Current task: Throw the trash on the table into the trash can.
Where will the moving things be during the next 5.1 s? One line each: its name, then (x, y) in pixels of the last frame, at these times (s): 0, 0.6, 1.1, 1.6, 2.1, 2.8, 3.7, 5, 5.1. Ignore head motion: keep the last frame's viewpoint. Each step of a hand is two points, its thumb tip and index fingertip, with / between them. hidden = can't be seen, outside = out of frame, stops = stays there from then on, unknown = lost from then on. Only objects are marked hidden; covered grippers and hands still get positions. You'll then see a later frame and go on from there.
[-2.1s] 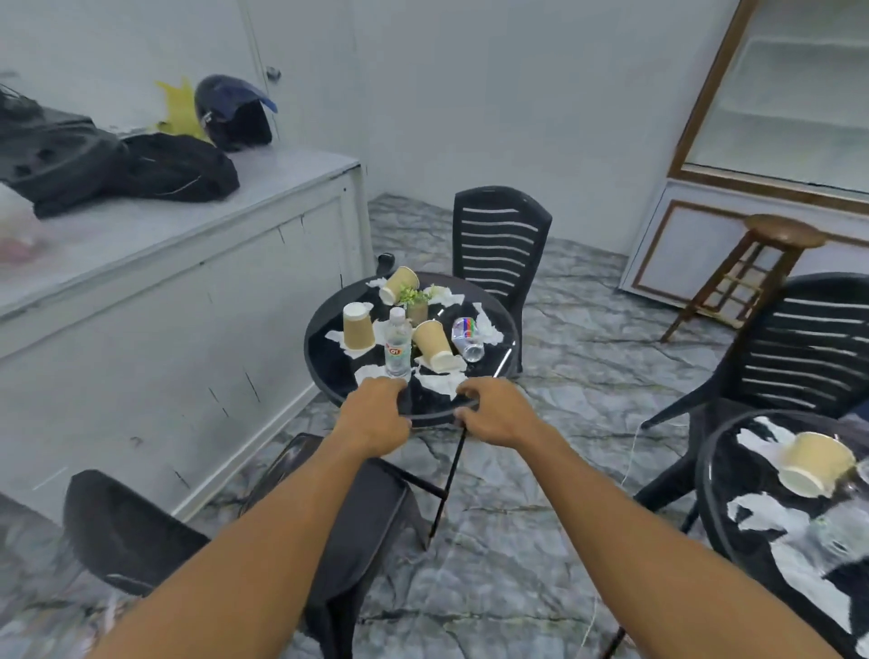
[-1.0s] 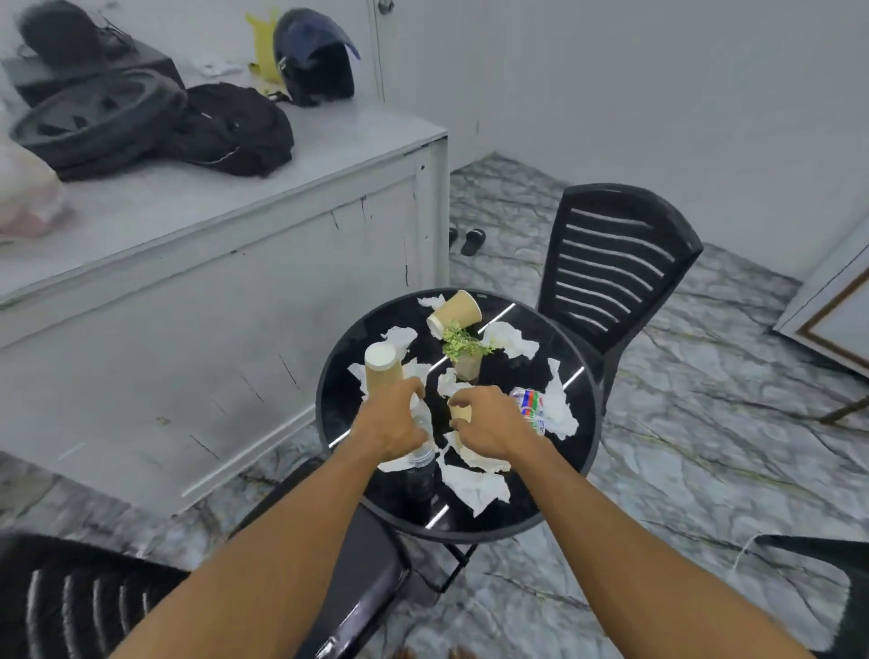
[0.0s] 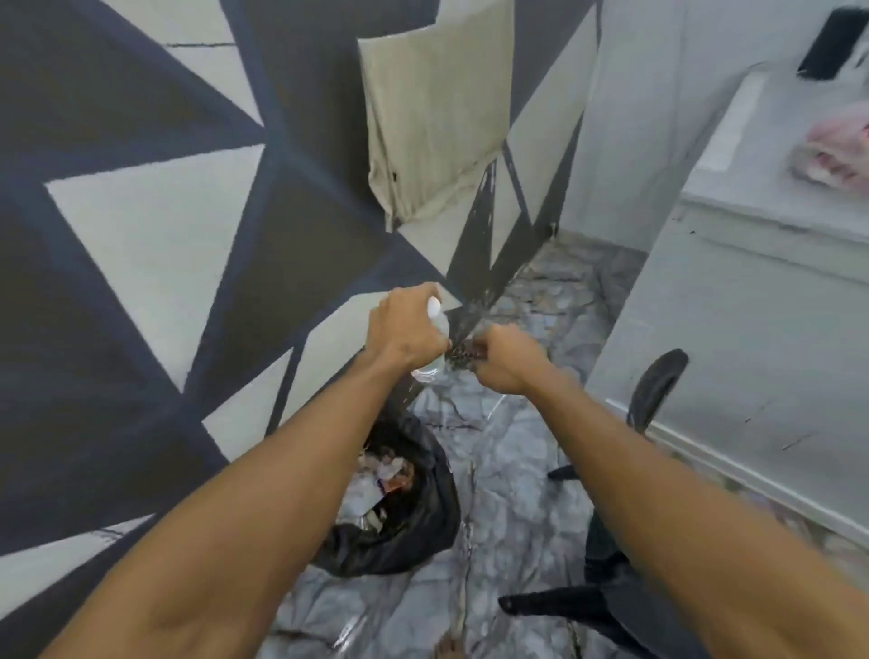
clear water bottle with label: (432, 342) (365, 442) hidden hidden hidden hidden hidden hidden hidden
brown paper cup: outside outside outside outside outside outside (773, 431) (332, 423) (330, 435)
crushed bottle with colorful label: outside outside outside outside outside outside (785, 439) (370, 434) (373, 441)
left hand: (441, 340)/(438, 313) (372, 438)/(357, 425) (461, 408)/(451, 415) outside outside outside (788, 483)/(785, 360) (337, 455)/(319, 381) (330, 448)/(316, 380)
right hand: (481, 368)/(476, 368) (417, 426)/(412, 424) (499, 429)/(494, 416) outside outside outside (768, 488)/(823, 377) (375, 465)/(360, 388) (380, 464)/(369, 392)

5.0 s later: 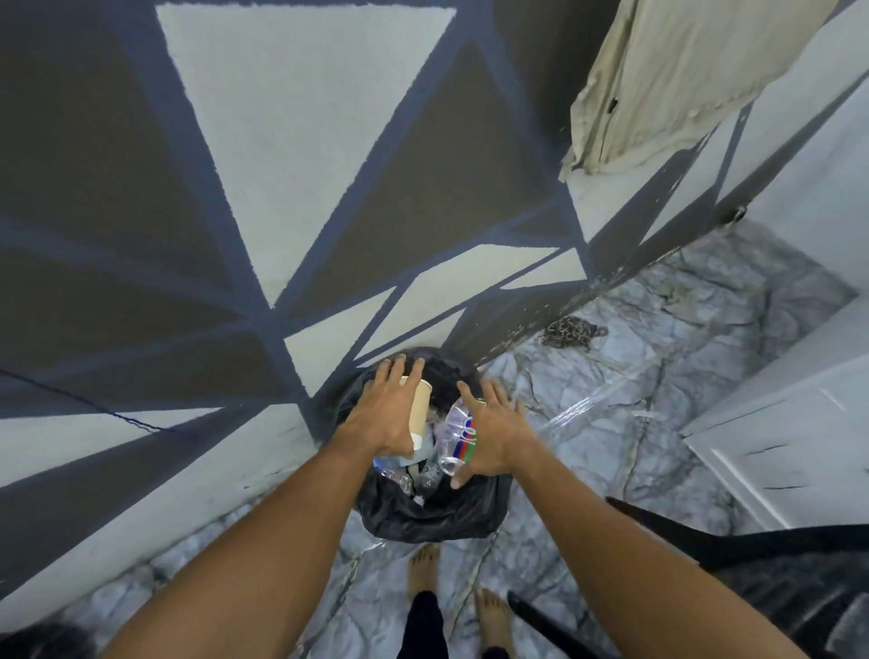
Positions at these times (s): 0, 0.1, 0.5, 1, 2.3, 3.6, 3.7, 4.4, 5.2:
brown paper cup: (418, 412) (417, 426) (418, 445) stops
crushed bottle with colorful label: (456, 439) (459, 447) (454, 462) stops
brown paper cup: outside outside outside outside outside outside outside (634, 577) (422, 425)
brown paper cup: outside outside outside outside outside outside outside outside (492, 444)
left hand: (414, 451)/(418, 355) (407, 436)/(414, 349) (434, 414)/(447, 349) (804, 643)/(862, 577) outside outside outside outside (436, 460)/(410, 419)
right hand: (452, 482)/(462, 378) (457, 480)/(469, 384) (488, 454)/(500, 399) outside unknown

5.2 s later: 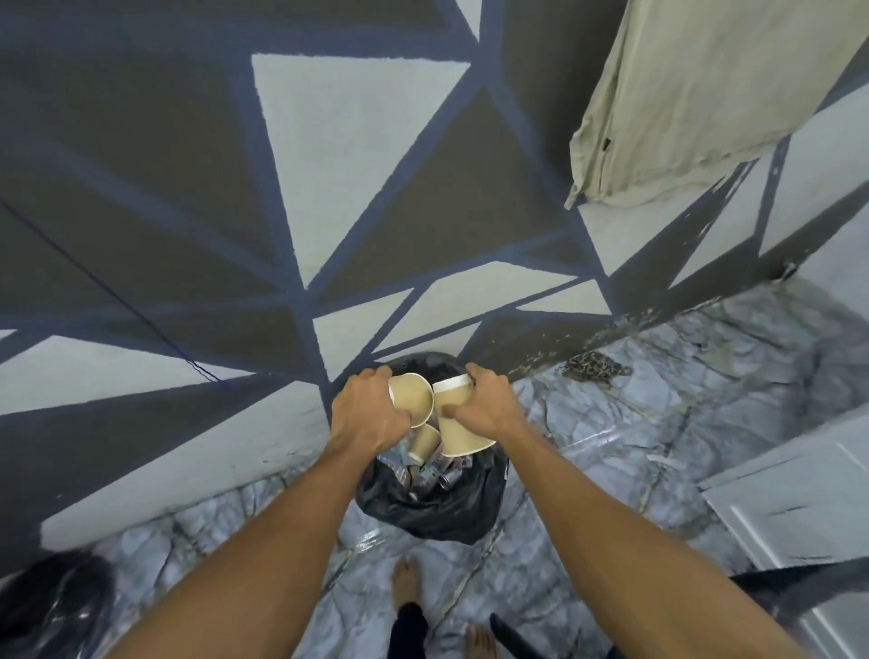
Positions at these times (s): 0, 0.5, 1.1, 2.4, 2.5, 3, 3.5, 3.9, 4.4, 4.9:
brown paper cup: (410, 399) (382, 371) hidden hidden hidden hidden hidden hidden hidden hidden
brown paper cup: (462, 416) (415, 407) hidden hidden hidden hidden hidden hidden hidden hidden
left hand: (408, 416)/(393, 381) (378, 385)/(367, 355) (439, 383)/(444, 370) outside outside outside outside outside outside outside
right hand: (441, 410)/(468, 372) (418, 373)/(447, 357) (483, 404)/(499, 394) outside outside unknown

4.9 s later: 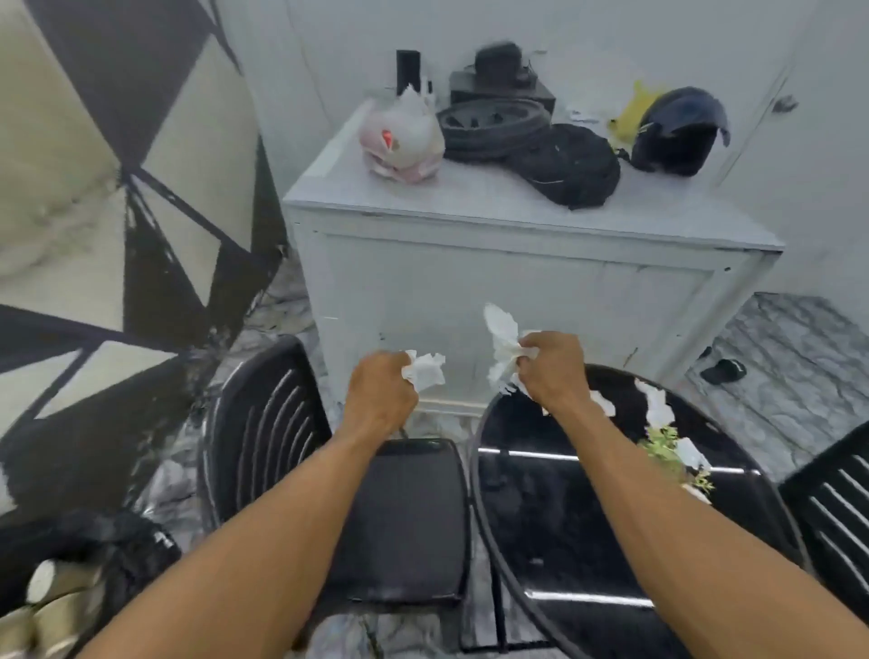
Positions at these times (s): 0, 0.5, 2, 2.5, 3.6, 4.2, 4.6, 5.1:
long white tissue: (505, 349) (120, 399) (80, 587) (70, 587) stops
large white tissue: (424, 370) (1, 454) outside outside hidden hidden hidden hidden
crumpled white tissue: (602, 404) (602, 404) (602, 404) (602, 404) (602, 404) (602, 401) (603, 400) (643, 411)
left hand: (396, 387)/(408, 372) outside outside outside (493, 440)/(510, 417) (622, 410)/(634, 404) (595, 421)/(598, 407) (635, 403)/(649, 388)
right hand: (534, 365)/(527, 358) (90, 413)/(82, 406) outside outside (544, 454)/(543, 435) (734, 478)/(723, 449) (700, 495)/(681, 474) (686, 455)/(678, 442)

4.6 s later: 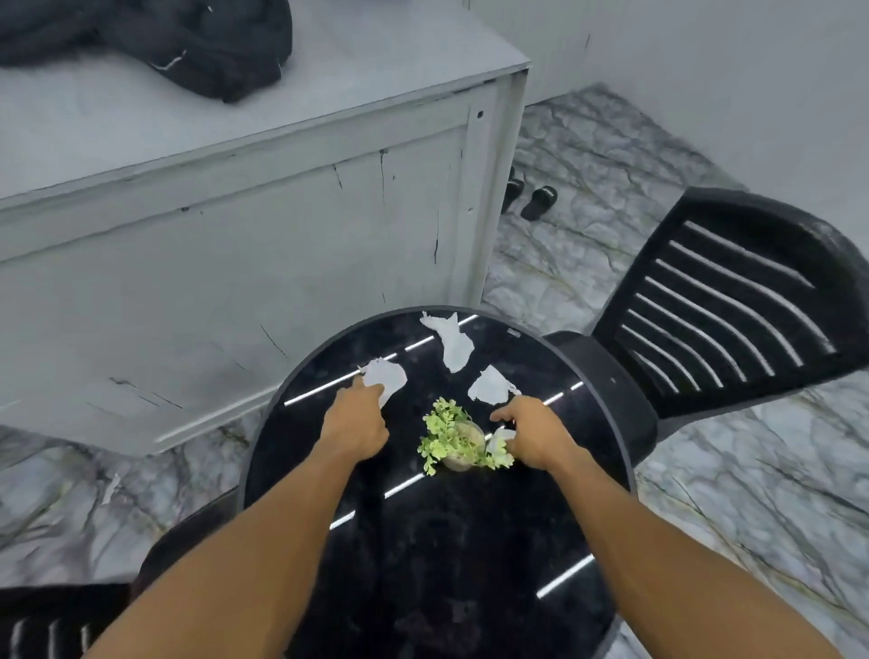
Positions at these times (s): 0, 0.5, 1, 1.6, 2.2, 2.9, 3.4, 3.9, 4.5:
white tissue piece: (492, 386) (484, 393) (489, 370) (36, 533) outside outside outside outside hidden
crumpled white tissue: (384, 376) (439, 357) (437, 372) outside hidden outside outside outside hidden
narrow white tissue scrap: (451, 340) (453, 338) (435, 377) (14, 519) hidden outside outside outside hidden
left hand: (376, 421)/(379, 392) (420, 364)/(432, 332) (416, 366)/(430, 364) outside unknown
right hand: (514, 445)/(492, 422) (493, 393)/(483, 377) (503, 366)/(490, 363) (73, 512)/(50, 521) outside outside outside outside unknown

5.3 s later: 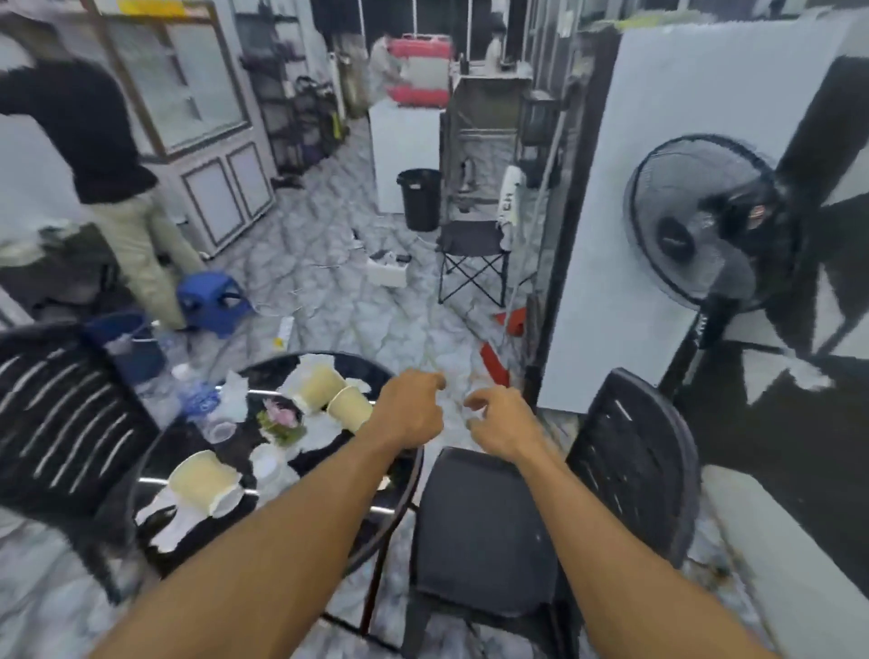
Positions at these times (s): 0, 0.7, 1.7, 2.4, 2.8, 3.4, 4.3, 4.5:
clear bottle with white cap: (272, 476) (272, 476) (411, 381) outside outside hidden hidden hidden
left hand: (435, 409)/(443, 389) (293, 474)/(244, 456) (439, 390)/(415, 371) outside outside unknown
right hand: (474, 422)/(466, 405) (338, 441)/(326, 426) (446, 404)/(446, 381) outside outside unknown

